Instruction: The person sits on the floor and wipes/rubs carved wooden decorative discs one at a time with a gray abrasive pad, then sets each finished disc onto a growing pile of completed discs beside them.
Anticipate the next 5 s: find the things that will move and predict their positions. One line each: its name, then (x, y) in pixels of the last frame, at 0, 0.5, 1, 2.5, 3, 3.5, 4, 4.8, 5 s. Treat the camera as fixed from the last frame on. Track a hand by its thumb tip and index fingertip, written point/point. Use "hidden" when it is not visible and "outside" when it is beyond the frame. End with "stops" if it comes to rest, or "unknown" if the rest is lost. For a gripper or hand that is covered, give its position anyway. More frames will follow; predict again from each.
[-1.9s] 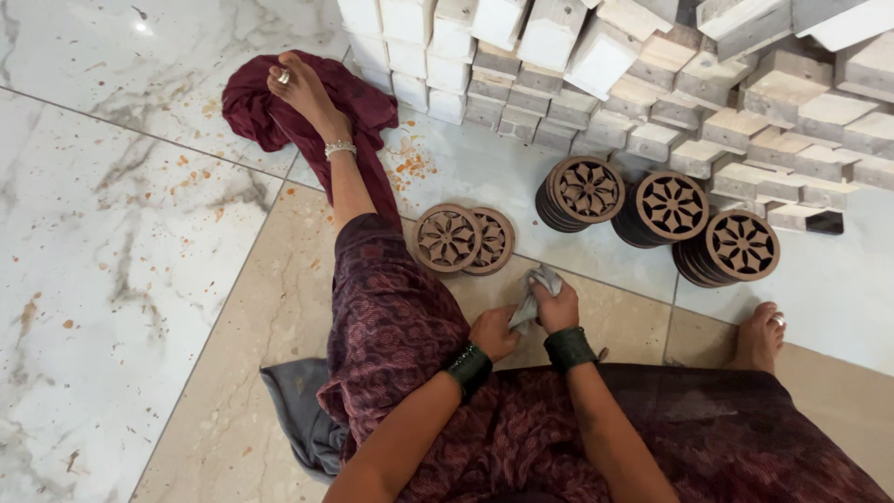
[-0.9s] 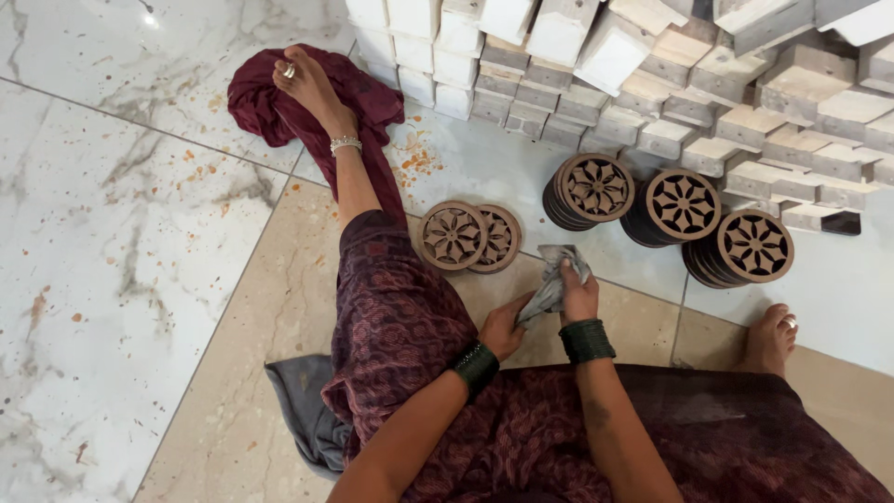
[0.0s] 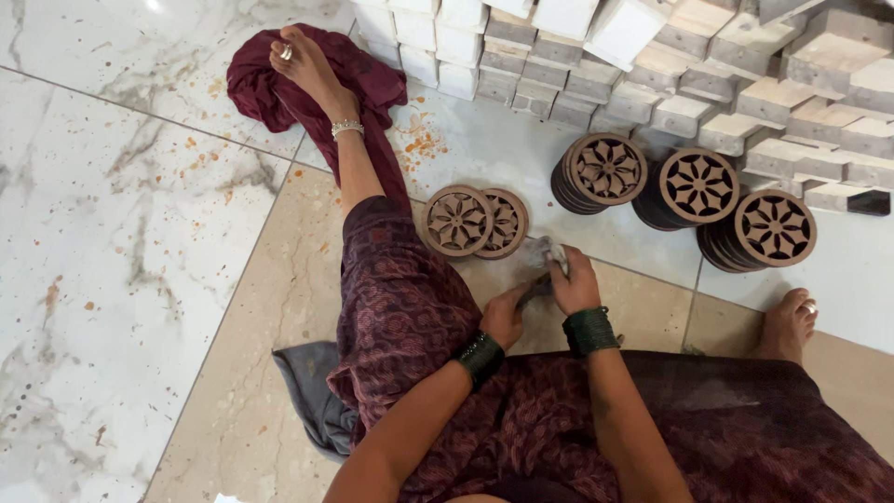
gray abrasive pad: (548, 257) (559, 278) (552, 266) (542, 261) (517, 263) (553, 264) (554, 273) (553, 270) (529, 264)
carved wooden disc: (532, 291) (546, 299) (534, 301) (527, 292) (514, 295) (531, 296) (540, 296) (536, 298) (521, 297)
right hand: (545, 256)/(554, 239) (556, 254)/(556, 256) (543, 257)/(554, 250) (542, 250)/(548, 254) (516, 261)/(526, 248) (546, 252)/(548, 251) (556, 247)/(547, 259) (552, 251)/(551, 260) (527, 254)/(534, 247)

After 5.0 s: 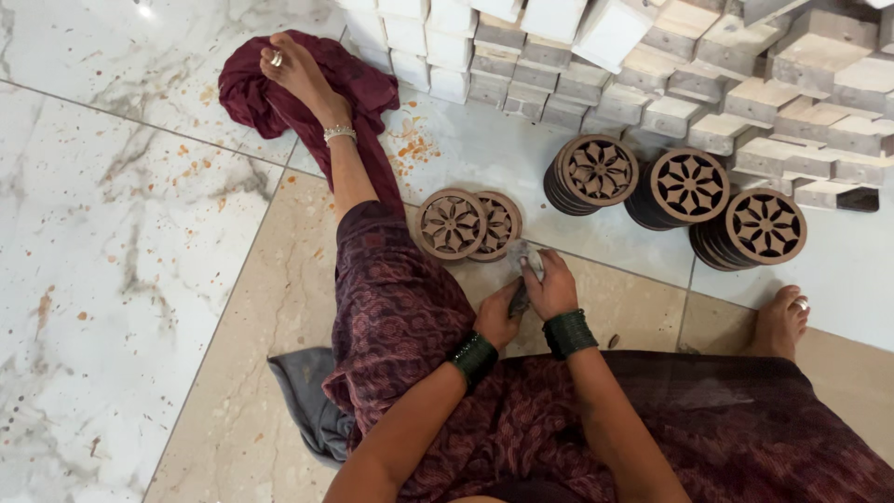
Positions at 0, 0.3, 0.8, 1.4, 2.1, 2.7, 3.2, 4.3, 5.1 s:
gray abrasive pad: (524, 265) (545, 270) (537, 265) (533, 261) (534, 261) (527, 262) (548, 268) (535, 262) (540, 266)
right hand: (521, 256)/(528, 249) (548, 249)/(541, 265) (533, 249)/(536, 258) (525, 250)/(531, 250) (525, 254)/(530, 250) (524, 259)/(530, 254) (544, 253)/(545, 257) (529, 253)/(537, 259) (540, 252)/(540, 264)

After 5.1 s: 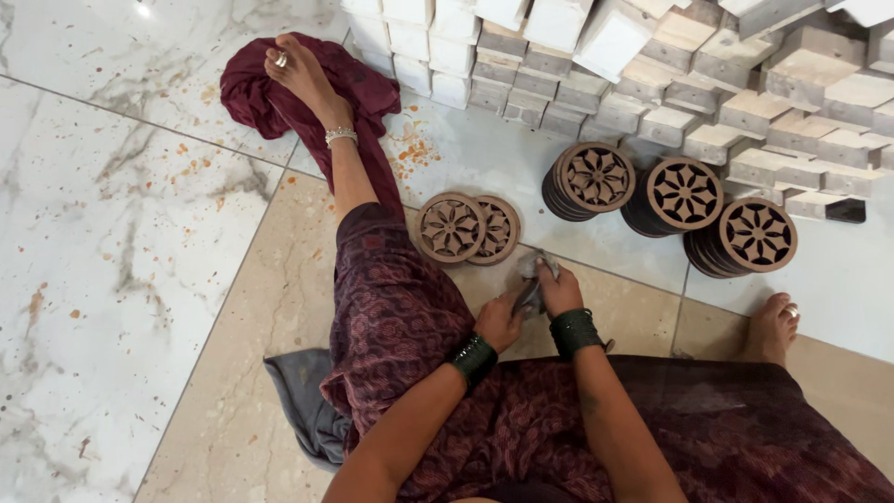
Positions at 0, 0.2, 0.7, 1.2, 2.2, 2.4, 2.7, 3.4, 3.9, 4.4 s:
gray abrasive pad: (536, 271) (538, 272) (541, 274) (516, 266) (544, 274) (544, 276) (542, 272) (533, 268) stops
right hand: (537, 258)/(536, 269) (534, 260)/(536, 265) (538, 257)/(535, 273) (517, 257)/(530, 246) (545, 252)/(537, 267) (538, 258)/(540, 259) (537, 253)/(535, 262) (531, 257)/(530, 256) (522, 260)/(530, 263) (522, 259)/(530, 263)

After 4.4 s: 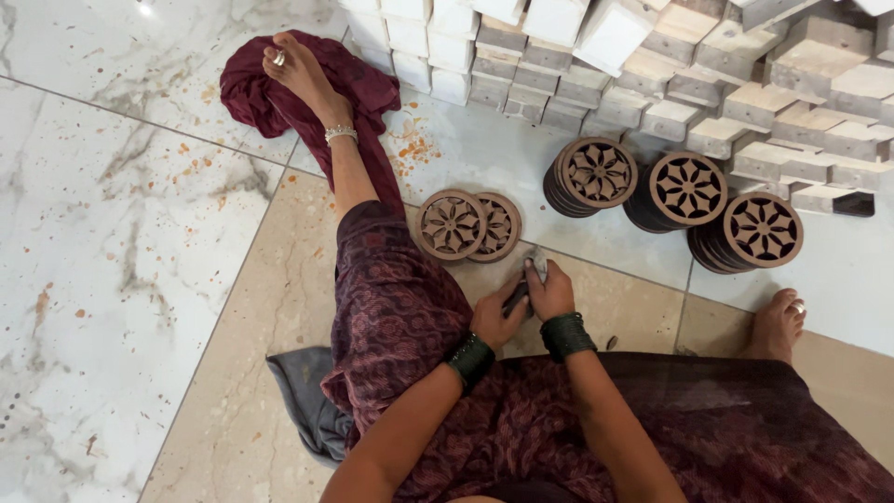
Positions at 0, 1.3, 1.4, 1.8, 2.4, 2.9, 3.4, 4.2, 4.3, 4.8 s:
gray abrasive pad: (536, 267) (498, 268) (504, 268) (504, 265) (508, 270) (493, 274) (509, 271) (511, 271) (533, 265) (555, 268)
carved wooden disc: (515, 296) (487, 286) (493, 291) (490, 287) (494, 286) (494, 295) (509, 301) (509, 295) (519, 291) (506, 260)
left hand: (525, 300)/(519, 270) (492, 262)/(491, 253) (495, 262)/(491, 255) (495, 257)/(491, 247) (494, 261)/(496, 246) (481, 257)/(474, 235) (494, 259)/(492, 252) (501, 277)/(494, 267) (502, 277)/(498, 269) (478, 270)/(474, 263)
right hand: (524, 256)/(532, 260) (490, 282)/(502, 255) (496, 277)/(507, 251) (498, 274)/(503, 255) (498, 296)/(505, 255) (483, 324)/(487, 269) (519, 295)/(509, 264) (513, 286)/(509, 254) (546, 282)/(535, 244) (541, 263)/(543, 231)

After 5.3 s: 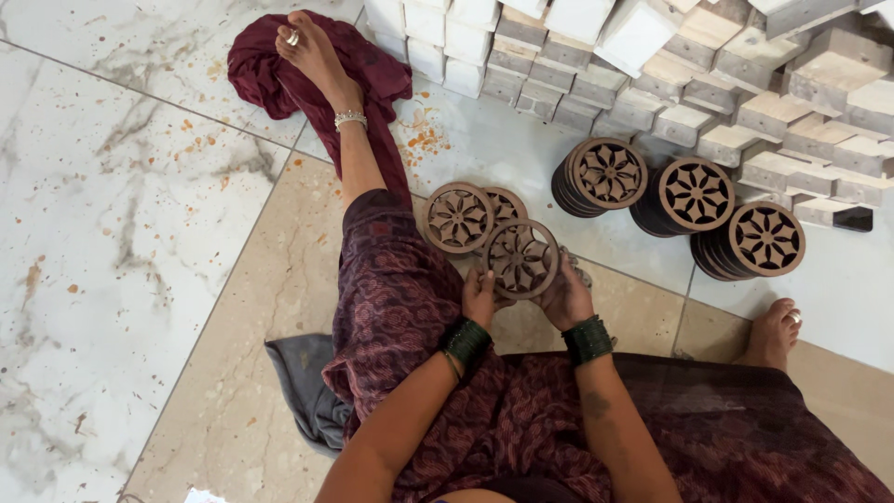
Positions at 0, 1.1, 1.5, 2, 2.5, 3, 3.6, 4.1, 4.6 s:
carved wooden disc: (521, 260) (633, 198) (685, 192) (698, 190) stops
left hand: (494, 263)/(496, 267) (518, 300)/(525, 287) (517, 315)/(525, 311) (518, 322)/(525, 322) (495, 277)/(489, 249) (502, 287)/(501, 251) (501, 292)/(504, 259) (512, 298)/(518, 268) (502, 299)/(524, 265)
right hand: (565, 246)/(534, 238) (600, 234)/(620, 203) (653, 226)/(669, 192) (629, 213)/(629, 172) outside outside outside outside (711, 343)/(688, 309)

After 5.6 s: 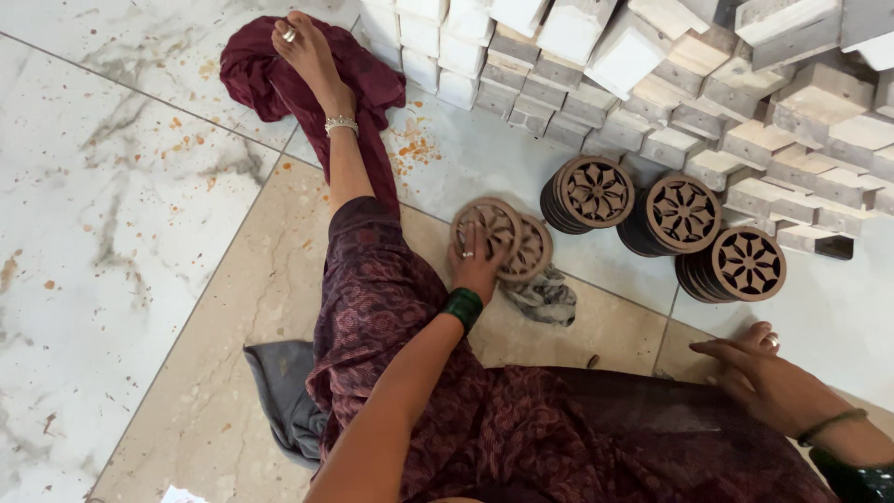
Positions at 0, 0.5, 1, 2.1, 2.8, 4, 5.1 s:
gray abrasive pad: (542, 298) (542, 298) (542, 298) (542, 298) (542, 298) (542, 298) (542, 269)
carved wooden disc: (486, 232) (503, 254) (510, 253) (579, 323) (535, 276) (512, 268) (522, 309)
carved wooden disc: hidden hidden (533, 252) (542, 268) (523, 226) (498, 188) (498, 188)
short stack of carved wooden discs: (521, 249) (537, 276) (538, 284) (538, 284) (532, 282) (517, 237) (515, 237)
left hand: (487, 262)/(512, 231) (483, 278)/(521, 251) (519, 279)/(514, 238) (548, 335)/(576, 312) (527, 290)/(525, 266) (512, 276)/(509, 261) (521, 318)/(526, 298)
right hand: (716, 382)/(694, 343) (712, 364)/(696, 333) (714, 352)/(699, 322) (720, 369)/(703, 336) (707, 363)/(693, 336) (692, 374)/(677, 352) (558, 277)/(549, 253)

